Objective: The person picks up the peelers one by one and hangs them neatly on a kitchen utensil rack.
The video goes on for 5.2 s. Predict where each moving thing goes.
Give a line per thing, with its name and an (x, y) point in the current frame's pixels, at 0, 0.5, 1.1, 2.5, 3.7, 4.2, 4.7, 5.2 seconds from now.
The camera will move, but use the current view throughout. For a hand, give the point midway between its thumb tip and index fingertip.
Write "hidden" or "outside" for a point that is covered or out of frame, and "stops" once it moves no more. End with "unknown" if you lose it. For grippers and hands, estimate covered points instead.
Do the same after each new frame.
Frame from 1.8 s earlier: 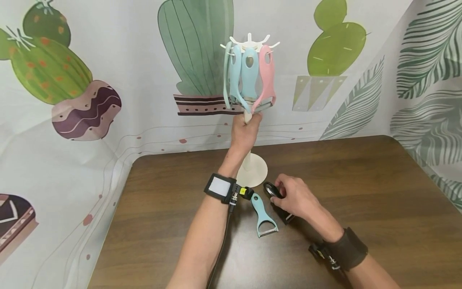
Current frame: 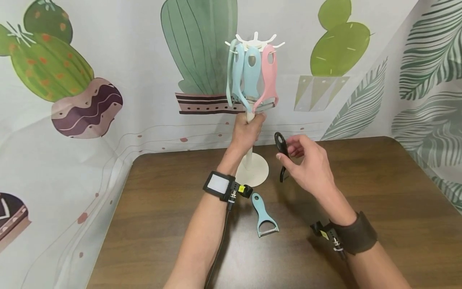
black peeler: (284, 155) (285, 137) (287, 121) (293, 77) (283, 73) (280, 75) stops
right hand: (280, 149) (283, 131) (284, 114) (289, 70) (280, 64) (278, 69) (279, 76) (283, 92)

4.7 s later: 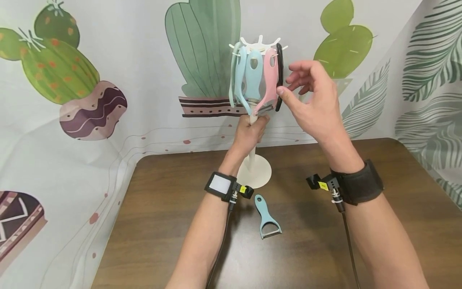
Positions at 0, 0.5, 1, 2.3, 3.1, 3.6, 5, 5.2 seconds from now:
right hand: (282, 78) (286, 94) (280, 118) (263, 171) (260, 194) (258, 205) (262, 208) (262, 205)

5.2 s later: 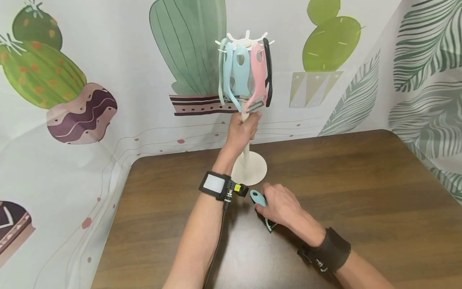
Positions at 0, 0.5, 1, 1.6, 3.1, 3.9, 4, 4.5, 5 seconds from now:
light blue peeler: (263, 210) (273, 190) (274, 182) (278, 172) (288, 145) (288, 130) (289, 129) (289, 118) (290, 106)
right hand: (257, 202) (262, 182) (264, 177) (269, 167) (280, 139) (283, 123) (283, 121) (284, 112) (285, 99)

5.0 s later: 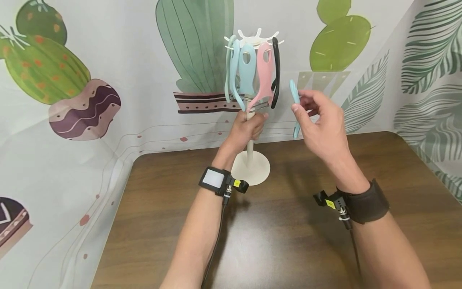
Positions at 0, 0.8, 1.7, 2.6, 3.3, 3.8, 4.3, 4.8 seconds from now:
light blue peeler: (297, 106) (303, 73) (294, 56) (285, 56) (277, 63) stops
right hand: (292, 99) (298, 63) (287, 42) (277, 46) (276, 50) (280, 54) (289, 83) (296, 122)

